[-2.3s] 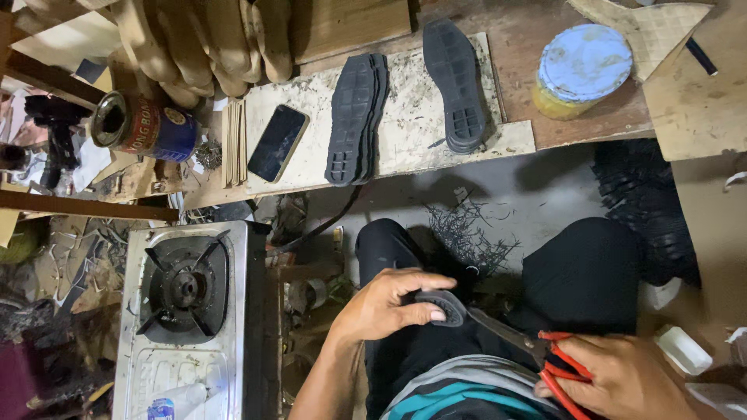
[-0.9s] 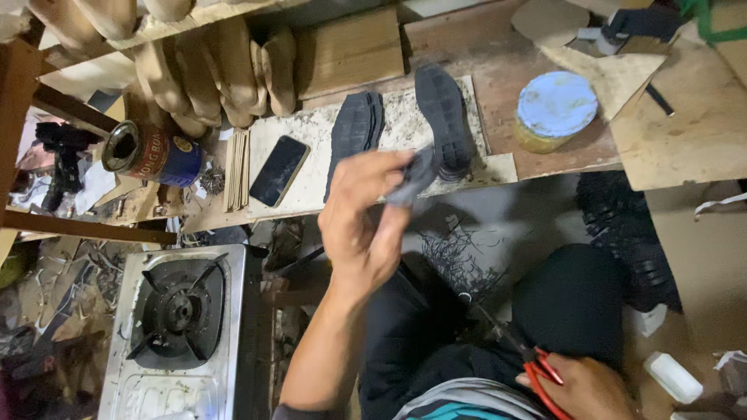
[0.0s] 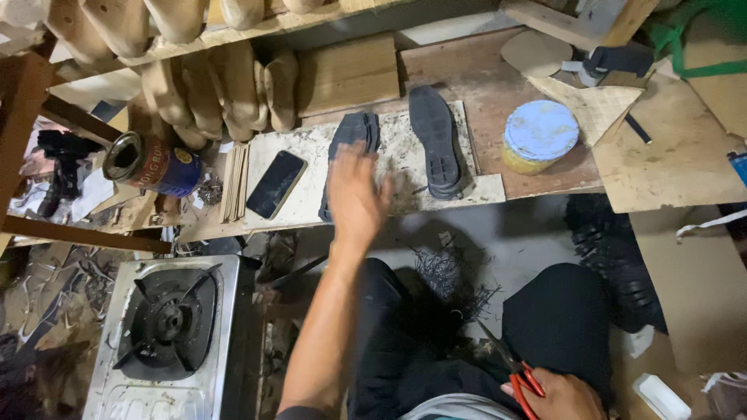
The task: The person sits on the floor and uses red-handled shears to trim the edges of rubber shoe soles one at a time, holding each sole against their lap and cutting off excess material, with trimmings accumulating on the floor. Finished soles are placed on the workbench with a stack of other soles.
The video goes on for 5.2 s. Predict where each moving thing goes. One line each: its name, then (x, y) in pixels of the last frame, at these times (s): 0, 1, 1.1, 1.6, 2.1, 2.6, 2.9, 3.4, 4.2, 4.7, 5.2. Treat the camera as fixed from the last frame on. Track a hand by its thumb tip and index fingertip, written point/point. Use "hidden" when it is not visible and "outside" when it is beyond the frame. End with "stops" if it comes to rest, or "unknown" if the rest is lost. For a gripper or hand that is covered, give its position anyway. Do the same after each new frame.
red-handled shears: (514, 366) (516, 362) (512, 365) (494, 373) (496, 381) (491, 384) (489, 388) (484, 382) (480, 377) (493, 370) (479, 351)
black rubber shoe sole: (348, 146) (417, 285) (410, 271) (401, 289) (400, 292) (407, 300) (411, 308) (417, 311) (428, 323) (437, 329) (439, 332)
left hand: (387, 176)/(373, 154) (431, 305)/(434, 278) (428, 297)/(424, 276) (419, 313)/(416, 292) (418, 319)/(415, 300) (422, 328)/(420, 309) (410, 321)/(417, 304) (429, 330)/(427, 309) (437, 342)/(436, 317) (433, 339)/(434, 314) (440, 344)/(439, 317)
right hand: (508, 384)/(535, 392) (509, 384)/(518, 377) (503, 392)/(510, 365) (487, 412)/(496, 364) (489, 418)/(499, 386) outside/(492, 388) outside/(491, 401) (475, 415)/(487, 391) (474, 407)/(482, 375) (488, 401)/(491, 385) (465, 387)/(485, 345)

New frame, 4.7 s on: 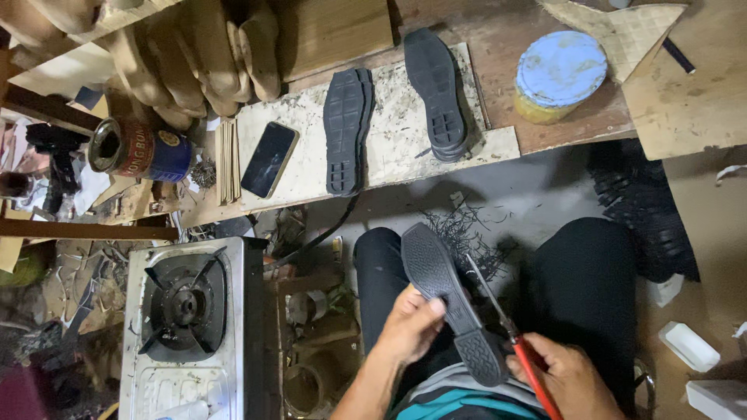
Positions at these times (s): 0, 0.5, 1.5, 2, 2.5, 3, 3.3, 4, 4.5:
red-handled shears: (512, 331) (496, 317) (500, 325) (500, 325) (504, 325) (507, 328) (514, 331) (513, 327) (532, 340)
black rubber shoe sole: (451, 297) (452, 300) (449, 297) (451, 304) (452, 310) (449, 301) (444, 300) (445, 315) (445, 329)
left hand: (446, 306)/(447, 281) (454, 312)/(452, 283) (439, 299)/(436, 264) (445, 310)/(444, 275) (447, 316)/(450, 281) (436, 297)/(443, 282) (434, 296)/(441, 284) (437, 313)/(445, 301) (437, 326)/(449, 311)
right hand: (507, 363)/(511, 346) (482, 353)/(503, 310) (489, 362)/(506, 321) (487, 364)/(506, 329) (493, 364)/(508, 319) (494, 366)/(510, 325) (506, 372)/(521, 339) (506, 366)/(519, 318) (544, 375)/(543, 346)

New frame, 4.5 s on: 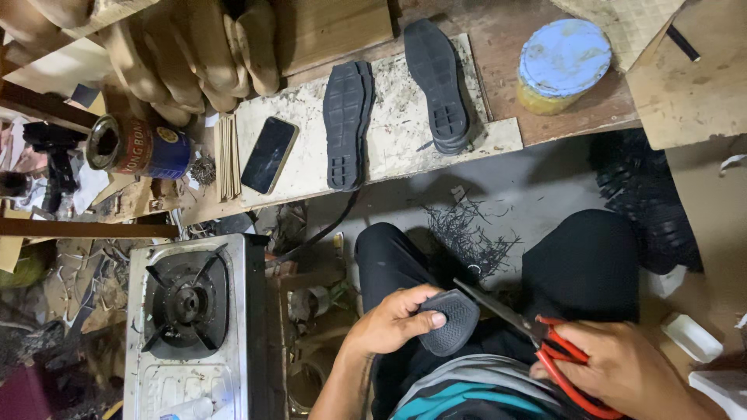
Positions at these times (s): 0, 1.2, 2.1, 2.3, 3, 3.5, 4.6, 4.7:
red-handled shears: (537, 333) (517, 318) (524, 337) (526, 342) (531, 344) (517, 337) (520, 349) (521, 353)
black rubber shoe sole: (449, 323) (403, 265) (405, 275) (404, 278) (420, 289) (422, 285) (429, 294) (426, 293)
left hand: (441, 320)/(453, 305) (411, 279)/(417, 263) (415, 288)/(418, 269) (414, 293)/(415, 271) (425, 310)/(426, 280) (429, 296)/(423, 265) (423, 289)/(420, 270) (420, 288)/(417, 270)
right hand: (550, 368)/(548, 339) (505, 358)/(524, 314) (520, 380)/(531, 332) (525, 384)/(528, 336) (533, 394)/(533, 357) (516, 378)/(525, 335) (525, 390)/(537, 374) (521, 395)/(531, 373)

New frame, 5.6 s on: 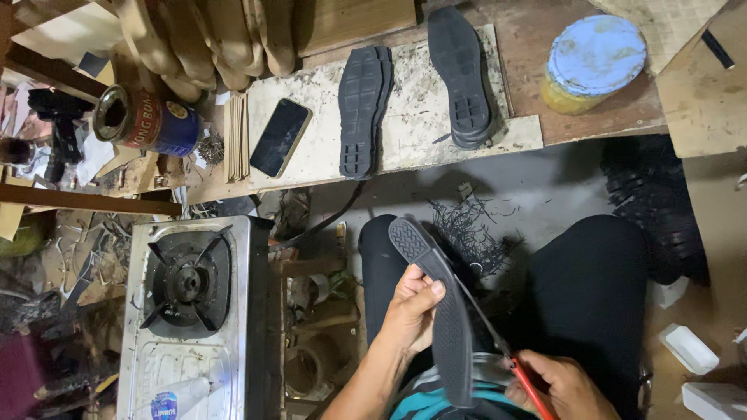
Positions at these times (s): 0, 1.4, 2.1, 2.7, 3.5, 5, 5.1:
red-handled shears: (508, 356) (499, 319) (491, 304) (509, 317) (527, 338) (512, 300) (513, 299)
black rubber shoe sole: (446, 306) (466, 322) (457, 292) (461, 294) (452, 312) (430, 331) (430, 331)
left hand: (442, 289)/(440, 264) (444, 280)/(458, 271) (436, 275)/(446, 261) (445, 292)/(453, 274) (447, 314)/(458, 298) (439, 278)/(451, 304) (439, 279)/(455, 295)
right hand: (505, 388)/(499, 359) (501, 342)/(505, 324) (474, 339)/(500, 305) (498, 359)/(516, 326) (529, 386)/(533, 335) (503, 335)/(529, 291) (504, 333)/(531, 289)

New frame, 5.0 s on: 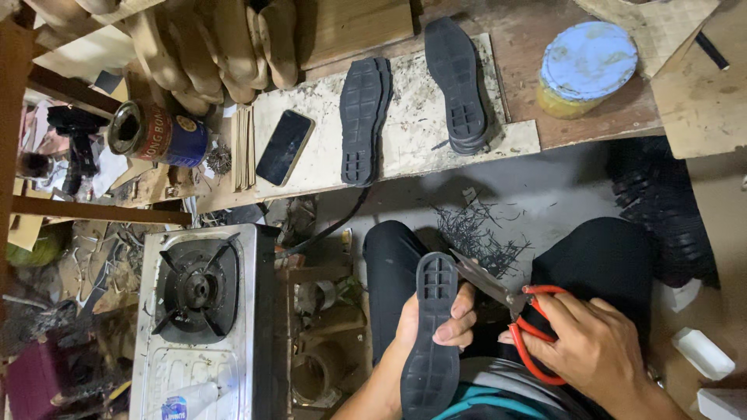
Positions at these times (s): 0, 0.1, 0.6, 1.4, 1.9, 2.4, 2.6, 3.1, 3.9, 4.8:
red-handled shears: (515, 303) (516, 302) (541, 303) (547, 325) (548, 323) (546, 319) (546, 321) (532, 336) (516, 335) (511, 338)
black rubber shoe sole: (433, 335) (433, 335) (430, 327) (456, 78) (458, 69) stops
black rubber shoe sole: (361, 121) (361, 121) (361, 121) (361, 121) (361, 121) (360, 106) (380, 165) (420, 236) (442, 262) (447, 282)
left hand: (441, 282)/(453, 307) (441, 282)/(458, 298) (420, 269)/(446, 256) (469, 148)/(458, 120) (475, 123)/(455, 97) (348, 129)/(341, 120) (401, 202)/(422, 190) (442, 260)/(434, 231) (441, 281)/(448, 257) (458, 296)/(453, 264)
right hand: (506, 339)/(532, 294) (508, 337)/(534, 292) (532, 339)/(549, 315) (543, 352)/(561, 331) (536, 342)/(558, 310) (544, 343)/(566, 334) (543, 347)/(562, 334) (520, 363)/(535, 331) (510, 368)/(523, 348) (503, 368)/(512, 346)

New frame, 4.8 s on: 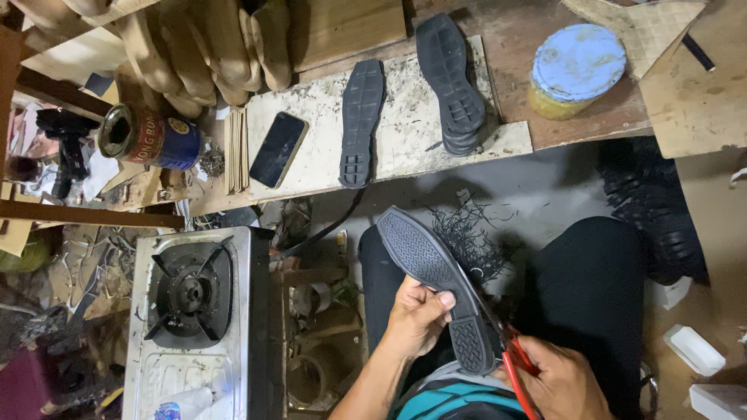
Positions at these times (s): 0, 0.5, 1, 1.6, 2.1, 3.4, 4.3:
red-handled shears: (505, 338) (504, 334) (515, 328) (507, 320) (517, 333) stops
black rubber shoe sole: (441, 283) (454, 294) (463, 292) (454, 288) (453, 290) (459, 310) (444, 312)
left hand: (452, 298)/(447, 266) (463, 311)/(461, 285) (465, 308)/(459, 269) (440, 285)/(431, 257) (441, 290)/(434, 259) (452, 315)/(454, 282) (437, 314)/(445, 288)
right hand: (497, 368)/(506, 346) (502, 357)/(507, 336) (503, 370)/(517, 356) (489, 353)/(511, 307) (510, 368)/(517, 322) (510, 367)/(518, 330) (519, 382)/(527, 331)

